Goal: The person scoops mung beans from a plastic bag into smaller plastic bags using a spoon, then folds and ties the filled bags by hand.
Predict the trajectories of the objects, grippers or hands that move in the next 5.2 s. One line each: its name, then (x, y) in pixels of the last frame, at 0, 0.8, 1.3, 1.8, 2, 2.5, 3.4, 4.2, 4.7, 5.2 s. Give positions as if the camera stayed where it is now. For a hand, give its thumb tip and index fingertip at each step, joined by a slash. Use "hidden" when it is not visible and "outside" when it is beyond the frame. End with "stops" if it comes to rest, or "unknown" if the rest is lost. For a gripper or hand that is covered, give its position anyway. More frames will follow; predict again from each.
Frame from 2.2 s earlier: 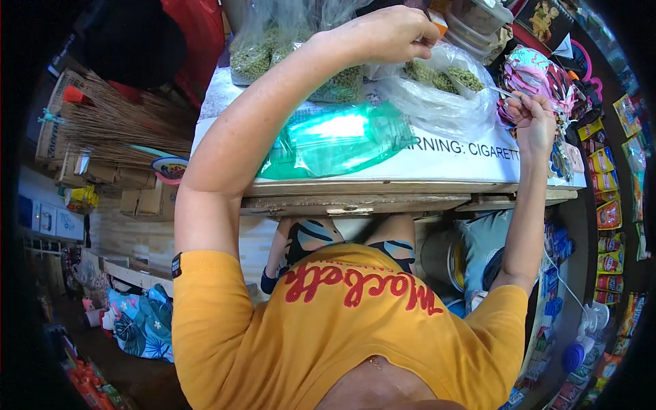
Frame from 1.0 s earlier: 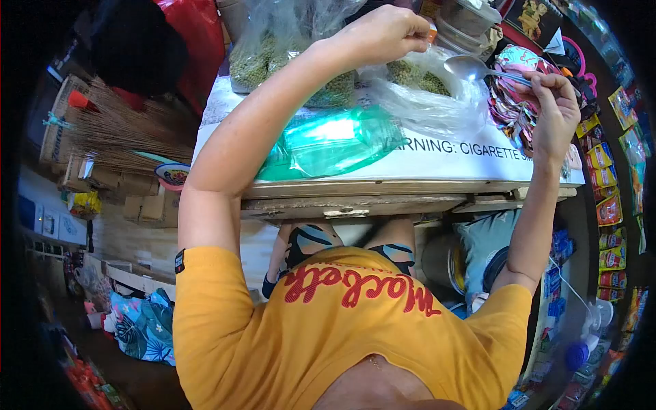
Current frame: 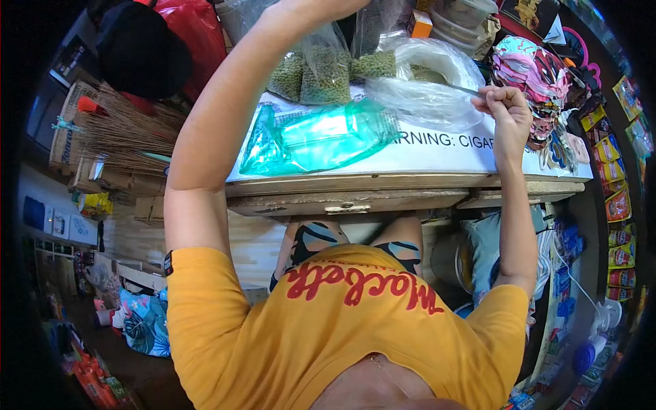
metal spoon: (451, 86) (470, 87) (484, 87) (491, 90) (488, 88) (484, 88) (477, 90) (496, 78) (508, 46) (459, 8)
large rolled-down plastic bag of mung beans: (425, 84) (439, 85) (450, 85) (454, 84) (452, 85) (461, 81) (445, 83) stops
small clear bag of mung beans: (374, 46) hidden hidden (394, 75) (394, 75) (394, 75) (387, 53) (384, 51) (380, 57) (367, 54)

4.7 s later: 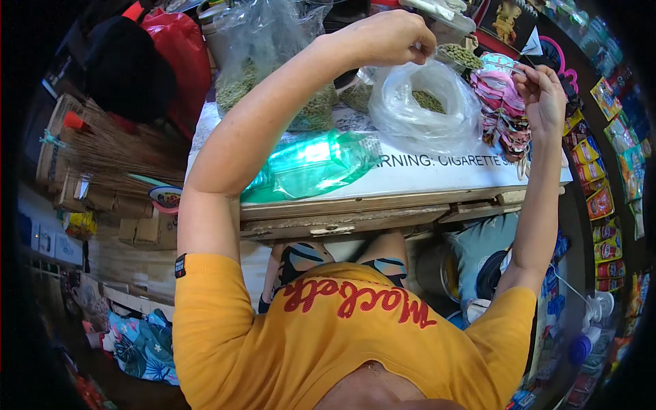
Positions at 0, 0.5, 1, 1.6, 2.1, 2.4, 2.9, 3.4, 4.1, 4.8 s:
metal spoon: (486, 65) (440, 33) (454, 101) (460, 111) (452, 121) (449, 118) (459, 111) (465, 101) (480, 35) outside
small clear bag of mung beans: (363, 86) (352, 85) (374, 71) (374, 71) (374, 71) (374, 71) (369, 78) (366, 71) (360, 73) (351, 70)
left hand: (420, 60)/(423, 53) (407, 25)/(405, 22) (424, 56)/(422, 38) (413, 105)/(420, 99) (400, 117)/(411, 113) (401, 125)/(402, 111) (414, 36)/(425, 13) (391, 12)/(385, 9) (403, 36)/(407, 31) outside
right hand: (529, 69)/(533, 69) (480, 35)/(476, 29) (491, 108)/(493, 107) (491, 119)/(493, 121) (478, 125)/(483, 127) (484, 119)/(489, 120) (498, 112)/(503, 115) (504, 102)/(510, 105) (526, 41)/(530, 43) (490, 2)/outside

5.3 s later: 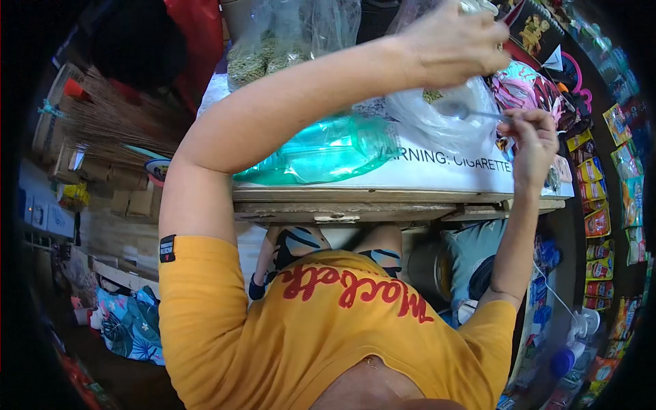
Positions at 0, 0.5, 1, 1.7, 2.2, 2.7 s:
metal spoon: (475, 113) (490, 111) (482, 122) (478, 109) (493, 102) (522, 66)
large rolled-down plastic bag of mung beans: (443, 111) (458, 108) (458, 108) (449, 101) stops
small clear bag of mung beans: (408, 20) (408, 20) (408, 20) (408, 20) (400, 53) (394, 61)
left hand: (477, 59)/(479, 50) (460, 78)/(467, 73) (419, 108)/(436, 99) (459, 37)/(463, 26) outside (455, 49)/(456, 39)
right hand: (521, 116)/(525, 114) (516, 127)/(516, 128) (510, 130)/(513, 132) (514, 120)/(519, 122) (531, 112)/(536, 115) (560, 79)/(565, 82)

